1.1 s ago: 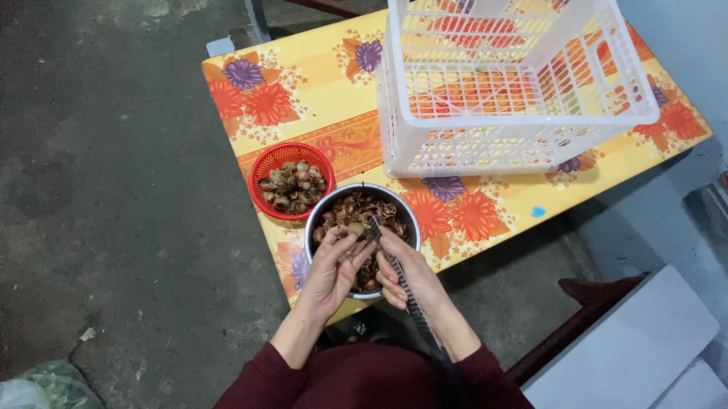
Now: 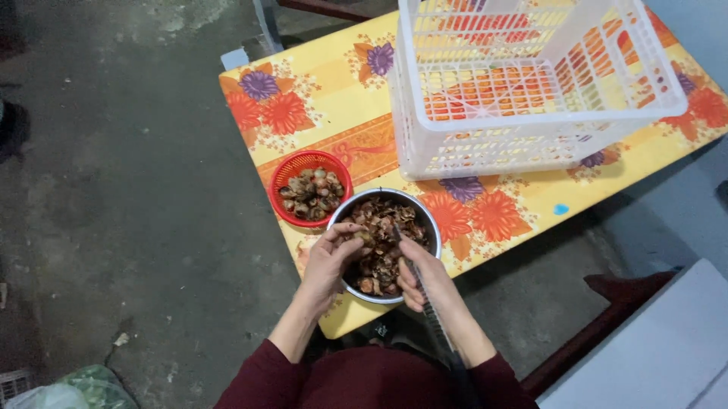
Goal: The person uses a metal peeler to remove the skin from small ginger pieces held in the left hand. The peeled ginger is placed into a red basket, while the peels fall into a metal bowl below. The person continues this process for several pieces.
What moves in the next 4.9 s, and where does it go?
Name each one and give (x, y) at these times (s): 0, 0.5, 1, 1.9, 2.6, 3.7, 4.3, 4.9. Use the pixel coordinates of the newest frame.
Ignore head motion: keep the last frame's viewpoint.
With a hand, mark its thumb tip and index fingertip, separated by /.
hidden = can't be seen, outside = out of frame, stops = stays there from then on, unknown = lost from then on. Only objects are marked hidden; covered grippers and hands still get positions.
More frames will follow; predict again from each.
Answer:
long ridged metal peeler knife: (430, 309) (425, 304) (397, 296) (404, 327) (402, 334) (404, 334) (419, 331) (466, 303)
small ginger piece: (362, 239) (341, 216) (295, 179) hidden hidden hidden hidden hidden
left hand: (362, 239)/(358, 226) (345, 225)/(350, 209) (286, 193)/(299, 165) (352, 264)/(390, 242) (353, 262)/(375, 255) (367, 230)/(387, 226) (325, 237)/(330, 205) (337, 241)/(336, 203)
right hand: (402, 240)/(387, 237) (413, 238)/(409, 249) (396, 235)/(390, 271) (433, 266)/(409, 292) (434, 272)/(409, 299) (433, 271)/(410, 300) (448, 263)/(460, 266) (444, 267)/(458, 244)

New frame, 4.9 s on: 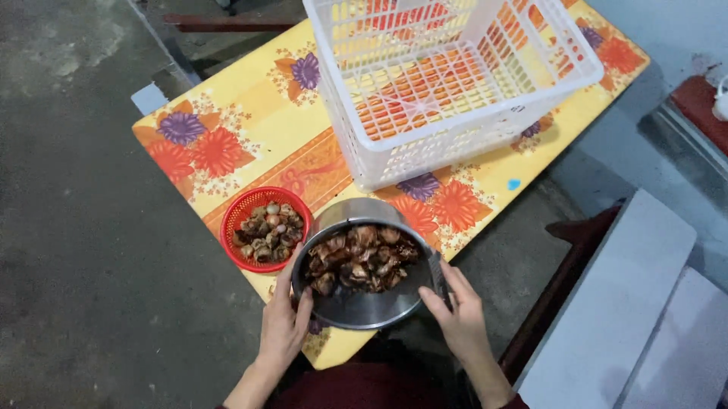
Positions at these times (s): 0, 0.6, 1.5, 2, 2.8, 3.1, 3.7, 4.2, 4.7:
long ridged metal peeler knife: (452, 318) (460, 317) (446, 311) (438, 315) (425, 350) (411, 357) (351, 351) (345, 336) (345, 333)
metal bowl of ginger and peels: (364, 267) (372, 277) (359, 273) (352, 276) stops
large knobbly ginger piece: hidden hidden (372, 256) (372, 256) (367, 276) (360, 271) (341, 265) (350, 258) (348, 251)
left hand: (308, 290)/(298, 251) (318, 298)/(312, 263) (310, 294)/(305, 260) (309, 291)/(302, 266) (385, 268)/(382, 263) (375, 262)/(371, 251) (332, 259)/(344, 246) (340, 282)/(348, 249) (340, 276)/(342, 251)
right hand: (422, 288)/(430, 258) (428, 280)/(431, 252) (411, 272)/(414, 250) (407, 272)/(412, 257) (423, 265)/(383, 282) (419, 276)/(382, 287) (344, 292)/(386, 259) (327, 293)/(356, 262) (326, 291)/(350, 260)

